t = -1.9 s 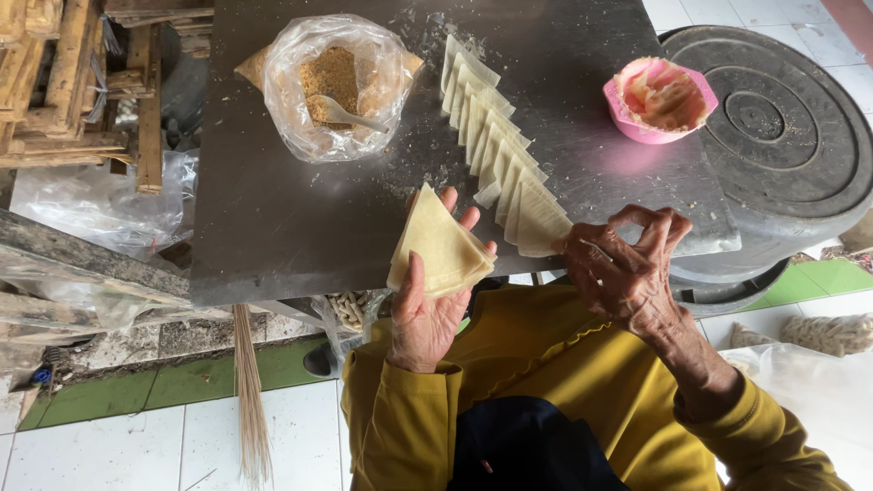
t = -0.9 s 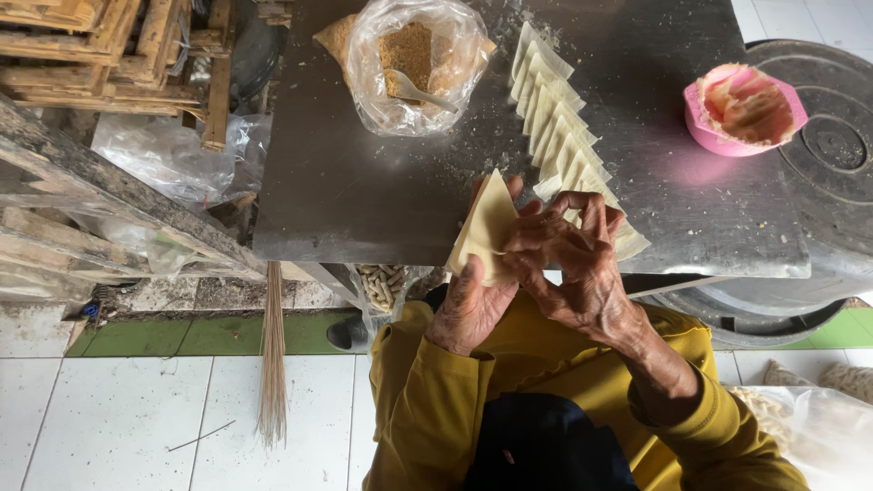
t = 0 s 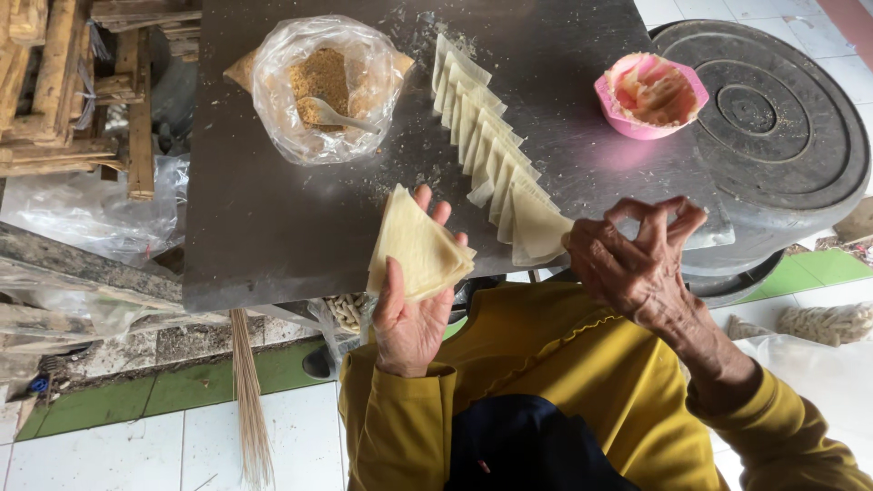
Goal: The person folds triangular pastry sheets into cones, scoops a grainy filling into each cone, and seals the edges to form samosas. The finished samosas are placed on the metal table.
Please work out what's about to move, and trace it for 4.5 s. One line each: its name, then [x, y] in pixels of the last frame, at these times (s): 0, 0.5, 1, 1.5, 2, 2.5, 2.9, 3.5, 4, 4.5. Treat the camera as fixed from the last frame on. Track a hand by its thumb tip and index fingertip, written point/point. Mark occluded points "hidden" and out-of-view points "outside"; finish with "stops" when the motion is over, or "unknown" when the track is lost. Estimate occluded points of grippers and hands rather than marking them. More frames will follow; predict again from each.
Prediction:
stack of triangular pastry sheets: [416, 251] [403, 246] [357, 220] [342, 194] [324, 206] stops
pink bowl of paste: [651, 95] [651, 95] [651, 95] [651, 95] [651, 95] [665, 93] [712, 92] [706, 95] [704, 97] [642, 108]
left hand: [385, 259]/[401, 197] [389, 254]/[389, 205] [362, 194]/[333, 173] [361, 165]/[270, 112] [593, 148]/[584, 73] [620, 91]/[607, 83] [666, 105]/[673, 74] [658, 110]/[667, 82] [656, 110]/[661, 84] [594, 97]/[593, 72]
right hand: [577, 245]/[578, 236] [580, 262]/[583, 252] [585, 262]/[603, 237] [609, 254]/[615, 224] [668, 151]/[671, 99] [718, 146]/[707, 102] [692, 156]/[688, 115] [661, 171]/[651, 144] [662, 170]/[656, 143] [678, 167]/[674, 141]

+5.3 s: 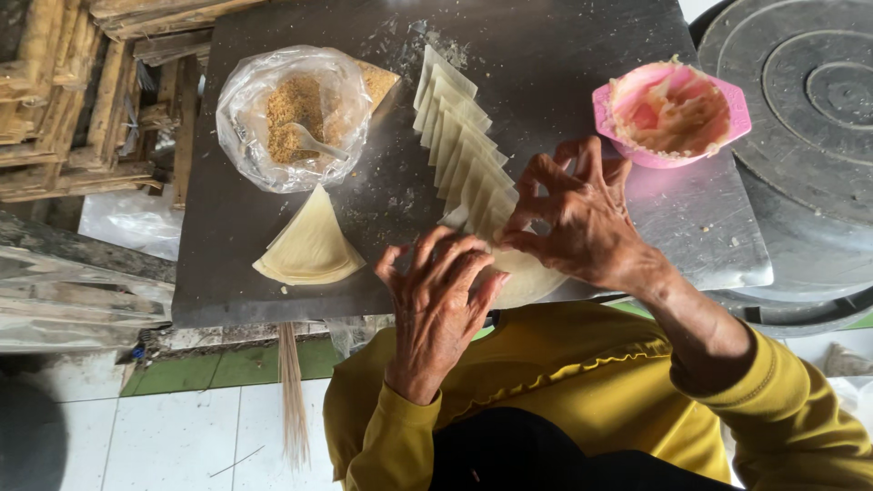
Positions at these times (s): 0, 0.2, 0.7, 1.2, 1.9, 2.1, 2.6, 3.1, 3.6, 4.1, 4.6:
left hand: [505, 279]/[489, 260] [500, 282]/[483, 268] [487, 280]/[474, 270] [483, 284]/[472, 273] [485, 285]/[472, 275] [486, 279]/[473, 274] [486, 273]/[472, 263] [488, 272]/[470, 224] [456, 175]/[415, 106] [457, 176]/[421, 113] [463, 176]/[424, 113]
right hand: [507, 255]/[517, 239] [502, 252]/[512, 210] [482, 207]/[506, 153] [473, 167]/[506, 113] [456, 120]/[496, 57] [451, 114]/[490, 45] [441, 88]/[481, 30] [438, 88]/[476, 37] [431, 87]/[473, 39] [436, 76]/[476, 19] [449, 155]/[459, 79]

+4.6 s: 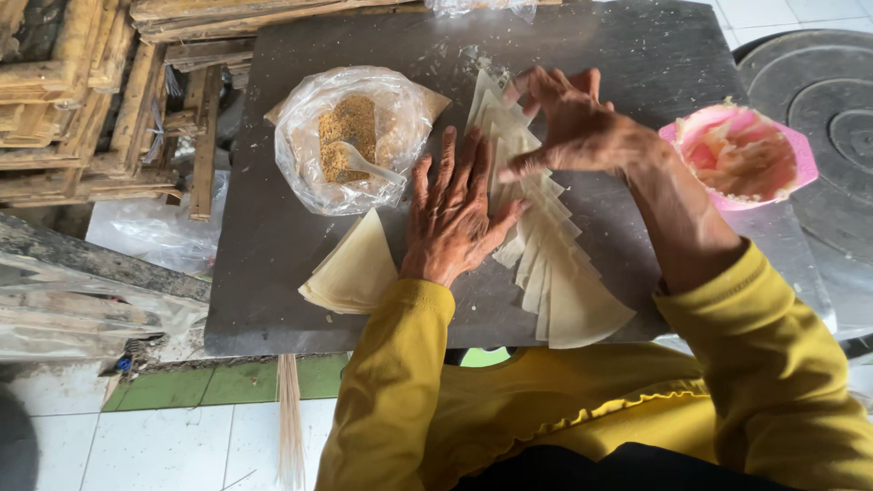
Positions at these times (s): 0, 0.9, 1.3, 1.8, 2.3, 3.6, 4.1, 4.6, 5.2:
right hand: [506, 181]/[516, 104] [483, 110]/[521, 37] [486, 71]/[526, 18] [724, 189]/[747, 152] [718, 224]/[730, 177] [574, 177]/[565, 161] [504, 147]/[510, 132] [479, 93]/[492, 77] [516, 133]/[519, 124]

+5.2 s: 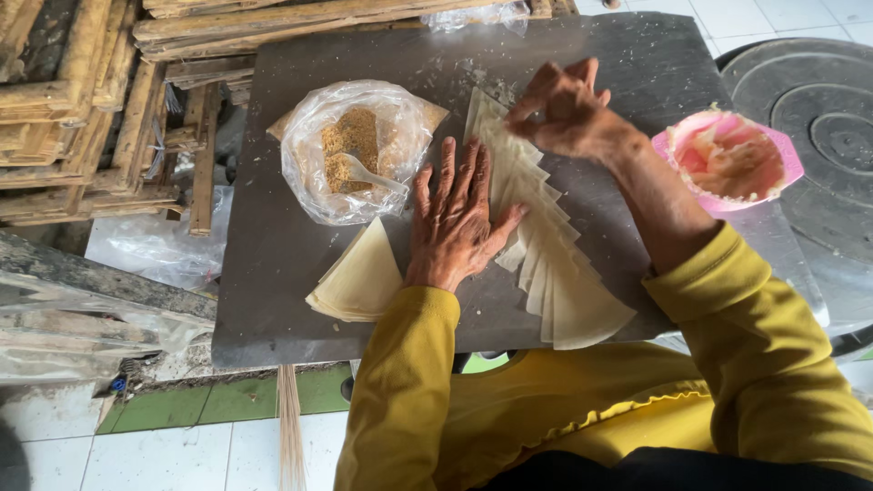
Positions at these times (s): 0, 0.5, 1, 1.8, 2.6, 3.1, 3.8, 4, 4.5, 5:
left hand: [520, 208]/[480, 145] [518, 209]/[480, 148] [521, 205]/[481, 145] [545, 224]/[479, 143] [544, 268]/[482, 133] stops
right hand: [509, 145]/[511, 137] [486, 122]/[496, 89] [495, 56]/[513, 46] [577, 281]/[575, 214] [533, 219]/[561, 147] [505, 171]/[541, 104] [475, 109]/[514, 51] [478, 92]/[517, 50] [513, 176]/[528, 110] [511, 145]/[537, 94]

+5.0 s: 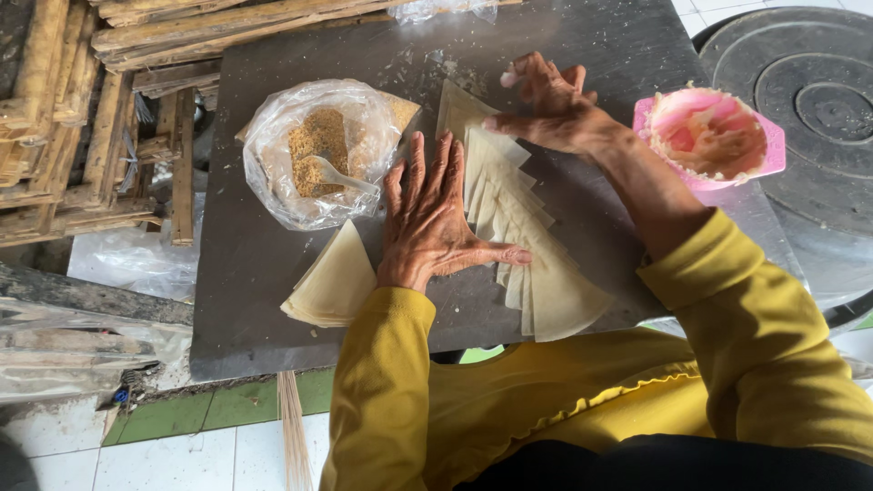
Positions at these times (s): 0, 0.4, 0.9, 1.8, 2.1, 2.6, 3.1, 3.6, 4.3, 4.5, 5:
small fanned bunch of pastry sheets: [496, 164] [496, 164] [497, 149] [510, 168] [507, 170] [505, 165] [505, 161] [507, 148] [511, 141] stops
left hand: [526, 266]/[452, 138] [526, 264]/[456, 133] [525, 263]/[465, 142] [524, 265]/[464, 148] [524, 267]/[460, 145] [523, 265]/[455, 135] [528, 258]/[482, 190] [519, 248]/[495, 232] [501, 247]/[508, 238] [490, 244]/[496, 227] [488, 149]/[468, 123]
right hand: [487, 138]/[512, 83] [484, 137]/[506, 83] [508, 109]/[533, 68] [489, 132]/[519, 61] [496, 132]/[523, 81] [499, 118]/[520, 72] [501, 117]/[517, 74] [513, 115]/[513, 63] [533, 114]/[527, 53] [534, 113]/[525, 55] [537, 111]/[520, 59]

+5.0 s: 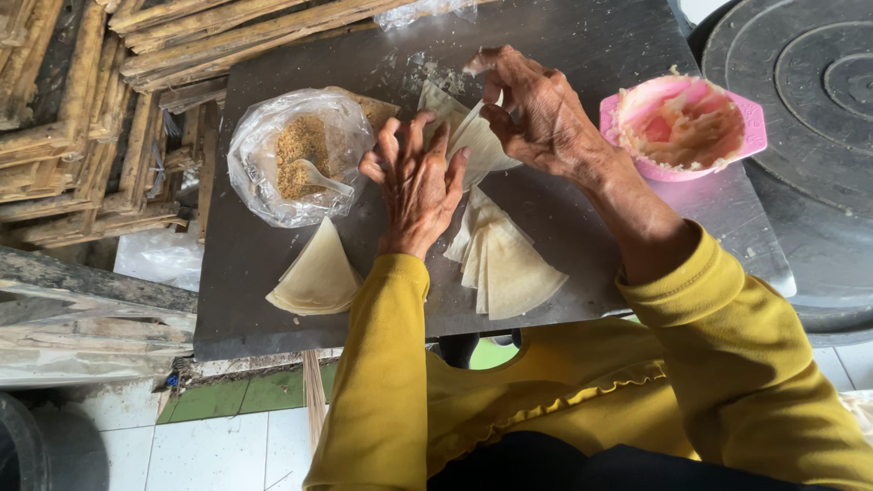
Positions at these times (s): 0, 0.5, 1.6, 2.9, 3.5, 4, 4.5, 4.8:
small fanned bunch of pastry sheets: [482, 146] [485, 148] [457, 162] [455, 165] [482, 169] [548, 162] stops
left hand: [464, 153]/[444, 129] [461, 153]/[456, 140] [436, 193]/[426, 140] [438, 197]/[448, 183] [447, 198]/[447, 172] [501, 342]/[483, 317] [570, 360]/[561, 329] [557, 359]/[545, 322]
right hand: [501, 115]/[476, 68] [485, 97]/[482, 53] [475, 170]/[446, 128] [493, 179]/[484, 155] [527, 191]/[506, 170] [745, 324]/[756, 328] [727, 332]/[696, 312] [752, 344]/[744, 304]

